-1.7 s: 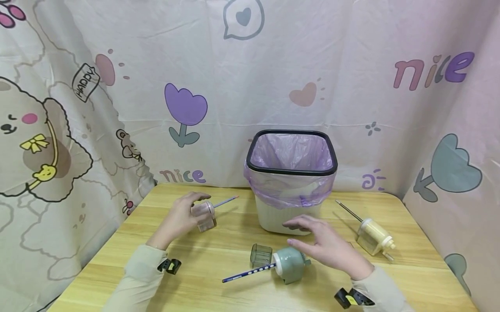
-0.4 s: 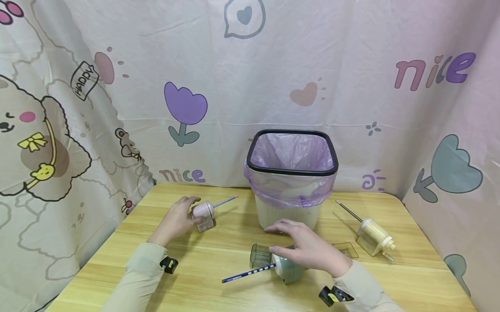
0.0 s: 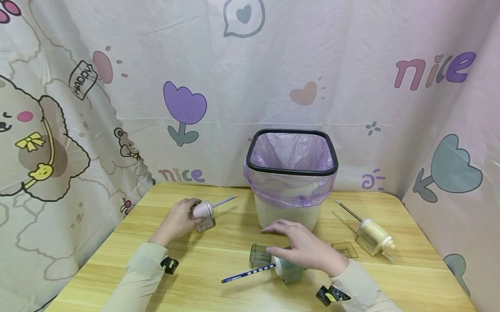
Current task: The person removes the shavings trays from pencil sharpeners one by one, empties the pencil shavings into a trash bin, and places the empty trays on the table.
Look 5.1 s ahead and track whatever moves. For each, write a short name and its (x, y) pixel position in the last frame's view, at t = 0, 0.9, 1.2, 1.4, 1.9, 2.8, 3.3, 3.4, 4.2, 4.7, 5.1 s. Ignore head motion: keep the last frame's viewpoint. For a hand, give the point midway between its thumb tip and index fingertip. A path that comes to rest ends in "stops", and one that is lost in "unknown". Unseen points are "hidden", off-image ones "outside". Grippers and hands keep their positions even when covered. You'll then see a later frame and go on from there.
pink pencil sharpener with pencil: (203, 214) (204, 216) (203, 219) (203, 223) (201, 226) (207, 228) (219, 225) (221, 224) (223, 220) stops
clear pinkish shavings tray: (206, 224) (207, 225) (206, 231) (207, 234) (206, 237) (216, 240) (229, 239) (230, 238) (233, 233) stops
left hand: (196, 214) (198, 217) (197, 221) (199, 225) (196, 228) (204, 230) (216, 228) (218, 227) (220, 223) (221, 222) (224, 225)
right hand: (259, 242) (261, 244) (264, 245) (266, 246) (270, 249) (273, 249) (272, 246) (271, 245) (246, 234) (237, 231) (237, 232)

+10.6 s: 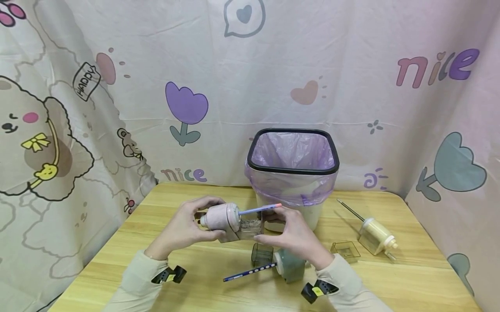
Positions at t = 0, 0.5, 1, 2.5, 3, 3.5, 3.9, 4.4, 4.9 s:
pink pencil sharpener with pencil: (222, 219) (216, 217) (207, 218) (188, 227) (189, 228) (189, 229) (182, 229) stops
clear pinkish shavings tray: (250, 227) (255, 225) (260, 225) (273, 225) (274, 224) (278, 222) (283, 217) (294, 210) (309, 195)
left hand: (220, 222) (211, 220) (202, 221) (182, 231) (183, 231) (185, 232) (191, 212) (216, 193) (237, 182)
right hand: (252, 229) (256, 227) (260, 227) (275, 227) (277, 226) (280, 224) (286, 220) (298, 211) (313, 196)

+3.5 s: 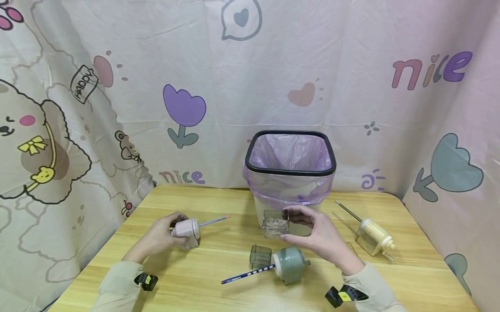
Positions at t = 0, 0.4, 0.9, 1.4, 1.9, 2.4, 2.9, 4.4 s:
clear pinkish shavings tray: (276, 224) (281, 219) (292, 211) (307, 195) (319, 174) (324, 157) (321, 147) (310, 143)
left hand: (183, 234) (189, 214) (214, 195) (235, 183) (242, 175) (245, 174) (246, 173) (250, 172)
right hand: (278, 225) (284, 221) (296, 211) (310, 196) (324, 175) (328, 155) (326, 146) (309, 141)

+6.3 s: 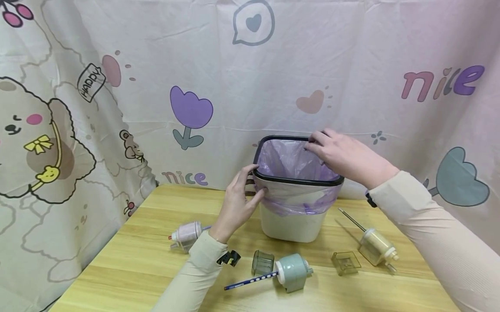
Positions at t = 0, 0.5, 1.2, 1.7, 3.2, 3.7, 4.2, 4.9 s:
clear pinkish shavings tray: (316, 152) (317, 153) (316, 156) (313, 159) (306, 167) (299, 175) (282, 190) (254, 217)
left hand: (257, 178) (257, 179) (257, 179) (255, 180) (246, 185) (237, 188) (221, 196) (198, 208)
right hand: (310, 146) (311, 147) (313, 155) (311, 157) (307, 167) (300, 177) (283, 192) (252, 218)

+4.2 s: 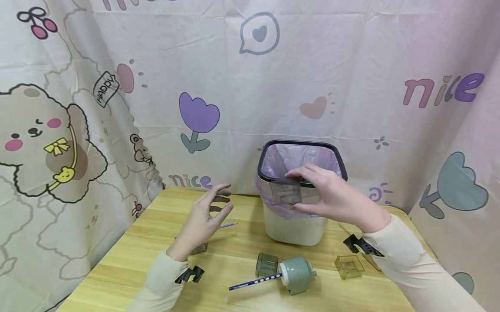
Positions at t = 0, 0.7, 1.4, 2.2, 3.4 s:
clear pinkish shavings tray: (286, 192) (258, 217) (243, 233) (232, 244) (222, 252)
left hand: (226, 197) (204, 209) (200, 211) (194, 211) (193, 218)
right hand: (287, 193) (257, 219) (239, 235) (227, 245) (221, 253)

